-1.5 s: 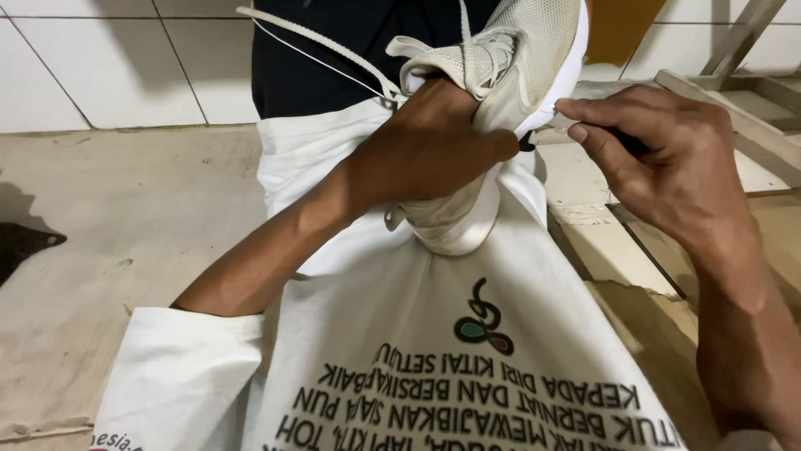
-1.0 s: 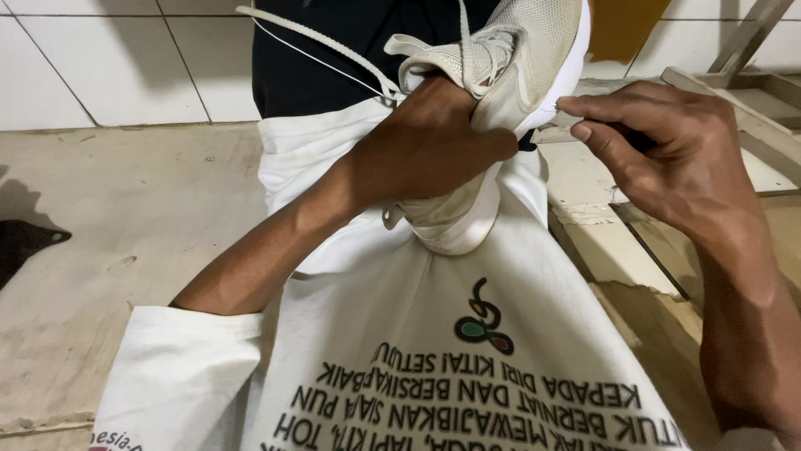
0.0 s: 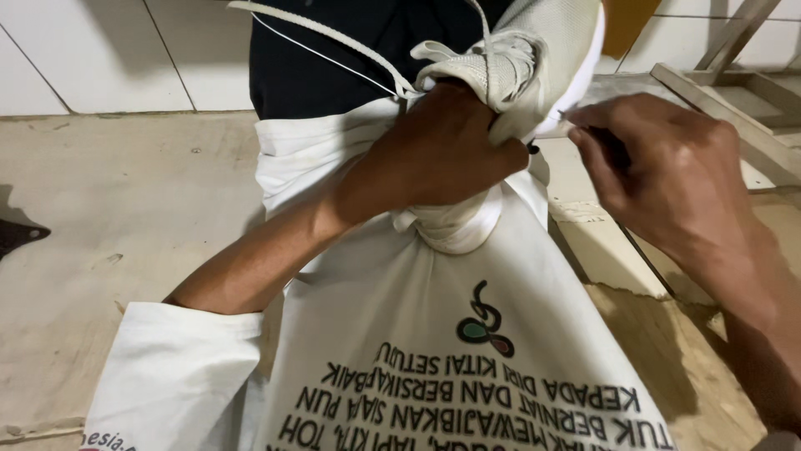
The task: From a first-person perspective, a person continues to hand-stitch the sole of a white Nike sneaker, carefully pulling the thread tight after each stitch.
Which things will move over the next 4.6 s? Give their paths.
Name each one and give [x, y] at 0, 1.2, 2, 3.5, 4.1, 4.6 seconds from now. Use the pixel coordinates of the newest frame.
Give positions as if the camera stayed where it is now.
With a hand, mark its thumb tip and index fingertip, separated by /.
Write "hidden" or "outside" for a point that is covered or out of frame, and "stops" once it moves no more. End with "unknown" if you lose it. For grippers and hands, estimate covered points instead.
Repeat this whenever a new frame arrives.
white Nike sneaker: [511, 105] [499, 88] [460, 84] [469, 63] [464, 63] [454, 50]
wooden-handled stitching awl: [601, 135] [570, 107] [521, 119] [535, 105] [530, 96] [516, 72]
white stitching thread: [319, 56] [319, 56] [319, 56] [299, 38] stops
left hand: [516, 161]/[504, 135] [494, 149]/[467, 131] [486, 140]/[446, 90] [453, 87]/[442, 89] [450, 96]/[443, 88] [436, 89]/[441, 57]
right hand: [573, 139]/[579, 130] [566, 109]/[573, 93] [504, 125]/[508, 111] [508, 115]/[519, 91] [505, 103]/[514, 83] [500, 84]/outside

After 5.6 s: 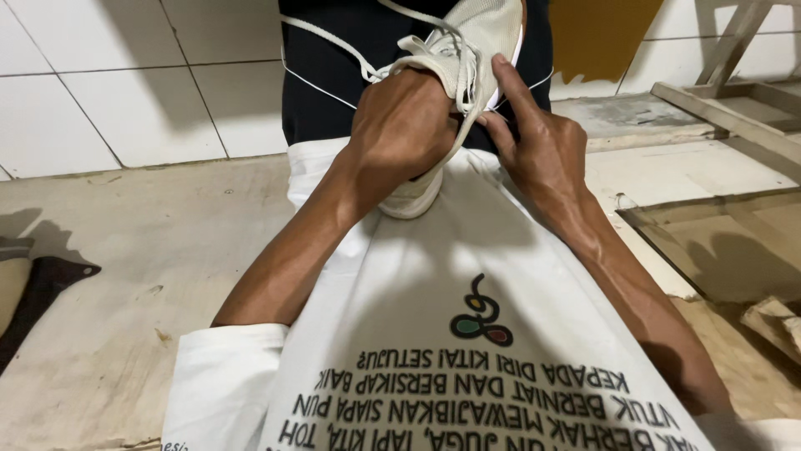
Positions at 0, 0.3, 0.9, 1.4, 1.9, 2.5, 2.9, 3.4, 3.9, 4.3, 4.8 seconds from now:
white Nike sneaker: [461, 90] [454, 85] [442, 92] [455, 87] [411, 87] [416, 83] [413, 73] [389, 106] [380, 124] [392, 128] [379, 124]
wooden-handled stitching awl: [503, 116] [509, 115] [496, 117] [558, 118] [531, 132] [524, 130] [541, 80] [733, 29] [715, 103] [505, 140] [475, 71]
white stitching thread: [319, 90] [314, 81] [502, 94] [520, 90] [479, 87] [476, 102] [488, 76] [547, 62] [508, 121] [466, 136] [434, 90]
left hand: [447, 116]/[445, 113] [449, 120]/[455, 109] [417, 116]/[419, 113] [455, 83]/[451, 79] [398, 91]/[404, 77] [393, 103]/[370, 120] [397, 106]/[385, 126] [377, 120]/[373, 116] [382, 136]/[403, 110] [389, 135]/[409, 112] [369, 136]/[395, 103]
right hand: [481, 123]/[503, 66] [476, 116]/[541, 50] [477, 116]/[510, 46] [549, 127]/[542, 104] [525, 143]/[526, 96] [488, 142]/[493, 148] [497, 88]/[512, 73] outside/[712, 7] [686, 99]/[700, 87] [490, 135]/[475, 136] [423, 79]/[444, 80]

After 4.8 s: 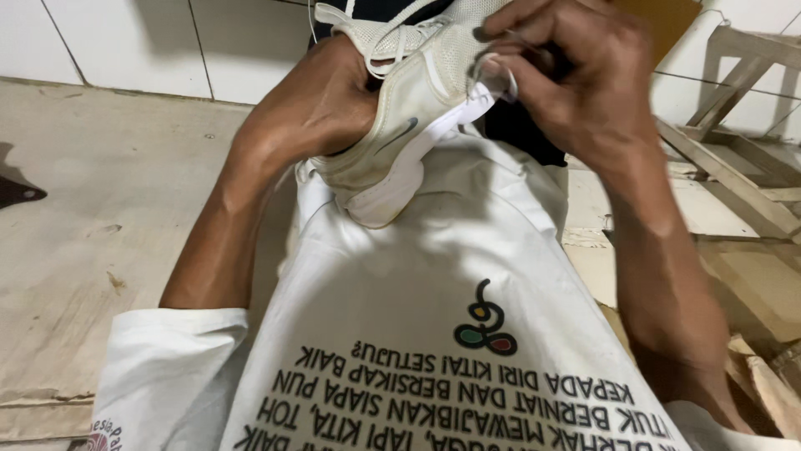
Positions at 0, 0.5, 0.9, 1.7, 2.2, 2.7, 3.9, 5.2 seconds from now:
white Nike sneaker: [423, 98] [407, 107] [393, 90] [411, 91] [396, 101] [440, 101] [404, 108] [384, 105]
wooden-handled stitching awl: [541, 60] [521, 86] [518, 47] [537, 86] [522, 87] [559, 100] [519, 134] [506, 117]
white stitching thread: [488, 73] [472, 81] [449, 64] [488, 69] [473, 74] [518, 99] [427, 161] [427, 161]
left hand: [411, 109]/[444, 78] [287, 97]/[308, 93] [197, 25]/[223, 47] outside outside [425, 146]/[383, 156] [413, 163]/[391, 171] [405, 157]/[376, 172]
right hand: [481, 58]/[504, 63] [474, 74]/[497, 88] [471, 41]/[497, 52] [496, 67]/[517, 79] [479, 76]/[498, 88] [514, 82]/[534, 97] [505, 150]/[493, 113] [491, 129]/[474, 94]

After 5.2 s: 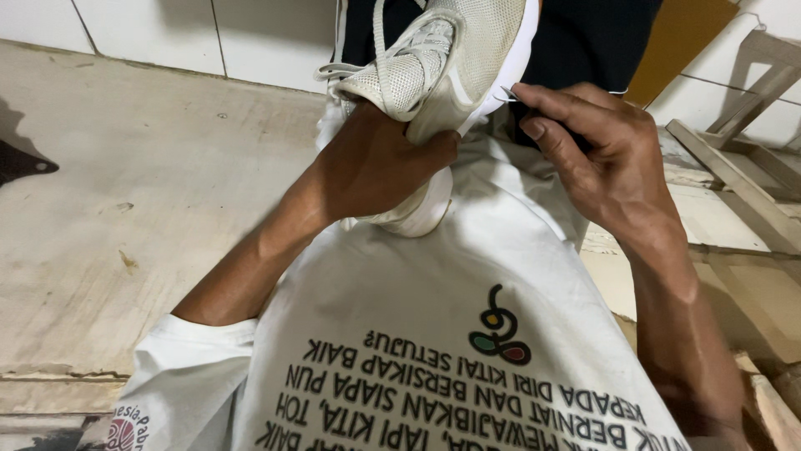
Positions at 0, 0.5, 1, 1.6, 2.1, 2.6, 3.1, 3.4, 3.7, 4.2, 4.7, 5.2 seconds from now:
white Nike sneaker: [438, 95] [437, 96] [457, 104] [457, 106] [450, 106] [487, 124] [496, 138] [484, 130] [488, 121] [490, 130] [489, 124] [504, 129]
wooden-handled stitching awl: [546, 118] [546, 116] [547, 133] [532, 130] [522, 119] [554, 157] [546, 180] [547, 172] [559, 163] [556, 167] [540, 168] [552, 173]
white stitching thread: [508, 100] [508, 100] [508, 100] hidden hidden hidden [593, 127] [622, 130] [484, 82] [461, 111] [497, 84] [608, 113]
left hand: [449, 146]/[419, 158] [451, 160]/[427, 166] [463, 166]/[437, 172] [431, 163]/[432, 177] [456, 155]/[418, 158] [497, 181]/[462, 190] [456, 142]/[431, 155] [433, 134]/[413, 140] [417, 88]/[426, 63] [394, 131]/[385, 123] [453, 118]/[449, 128] [483, 148]/[473, 155]
right hand: [530, 129]/[520, 95] [528, 133]/[520, 96] [534, 135]/[533, 130] [532, 128]/[521, 123] [511, 107]/[513, 105] [540, 157]/[554, 154] [529, 181]/[542, 177] [531, 172]/[543, 159] [542, 167]/[552, 160] [533, 177]/[550, 159] [520, 178]/[536, 164] [531, 180]/[543, 163]

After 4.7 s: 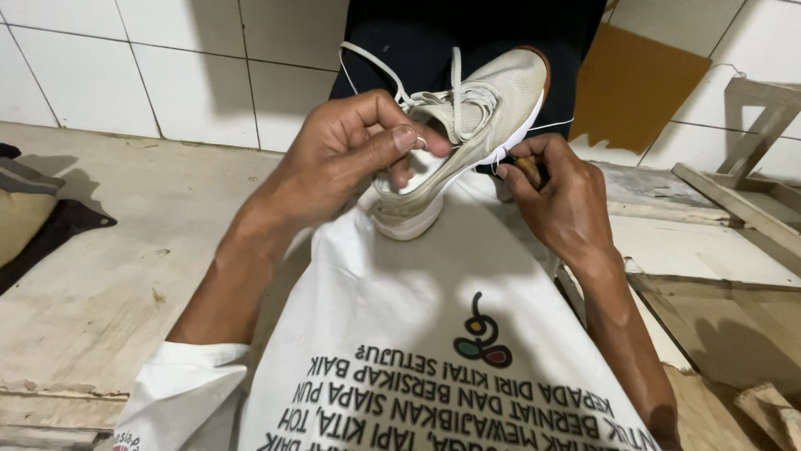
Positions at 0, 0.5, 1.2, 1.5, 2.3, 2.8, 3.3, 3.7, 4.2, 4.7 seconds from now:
white Nike sneaker: [463, 135] [483, 135] [481, 129] [480, 129] [498, 125] [497, 128] [502, 121] [499, 124] [492, 113] [498, 120]
wooden-handled stitching awl: [526, 167] [539, 170] [543, 163] [543, 163] [525, 157] [532, 158] [550, 152] [548, 154] [540, 146] [545, 151]
white stitching thread: [422, 144] [564, 124] [563, 122] [562, 123] [382, 83] [370, 90] [382, 82] [378, 84] [368, 71] [377, 82]
left hand: [416, 146]/[413, 155] [463, 155]/[456, 162] [476, 146]/[479, 145] [477, 150]/[481, 144] [493, 155]/[493, 140] [498, 147]/[495, 133] [474, 141]/[465, 142] [465, 142]/[470, 134] [464, 134]/[469, 120] [476, 137]/[483, 124]
right hand: [506, 178]/[522, 163] [518, 178]/[530, 160] [516, 161]/[530, 156] [517, 158]/[529, 155] [520, 156]/[552, 79] [516, 162]/[545, 109] [530, 150]/[573, 100] [527, 156]/[574, 101] [523, 149]/[564, 89] [531, 157]/[564, 94]

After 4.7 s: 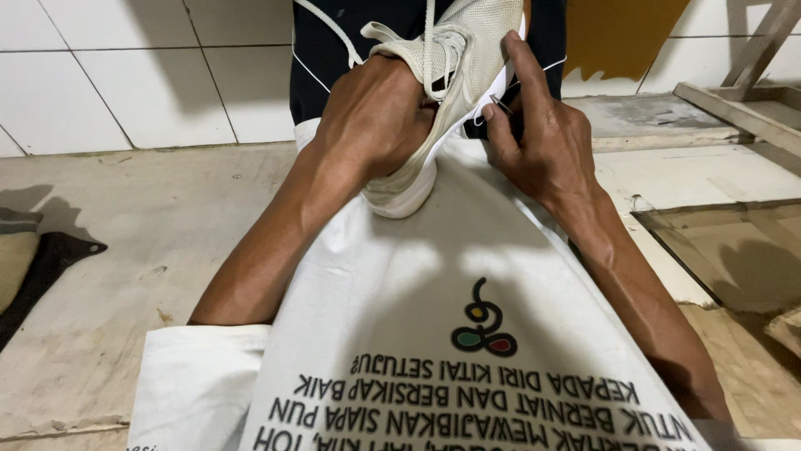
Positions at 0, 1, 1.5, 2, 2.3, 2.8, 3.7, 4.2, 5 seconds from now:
white Nike sneaker: [451, 88] [450, 90] [449, 81] [468, 57] [438, 82] [423, 74] [402, 118] [394, 119] [409, 119]
wooden-handled stitching awl: [508, 110] [507, 108] [525, 109] [608, 109] [578, 126] [561, 132] [613, 75] outside [548, 137]
white stitching thread: [310, 74] [311, 74] [499, 99] [561, 74] [506, 92] [497, 100] [521, 83] [598, 75] [488, 129]
left hand: [428, 113]/[434, 95] [432, 112]/[436, 94] [450, 80]/[435, 80] [459, 54]/[443, 63] [422, 80]/[415, 87] [412, 98]/[400, 103] [415, 122]/[403, 99] [388, 113]/[374, 112] [401, 108]/[386, 109]
right hand: [495, 120]/[516, 43] [498, 122]/[510, 39] [511, 113]/[498, 90] [577, 105]/[611, 41] [554, 130]/[552, 95] [517, 133]/[507, 142] [577, 59]/[569, 57] outside [533, 150]/[506, 132]

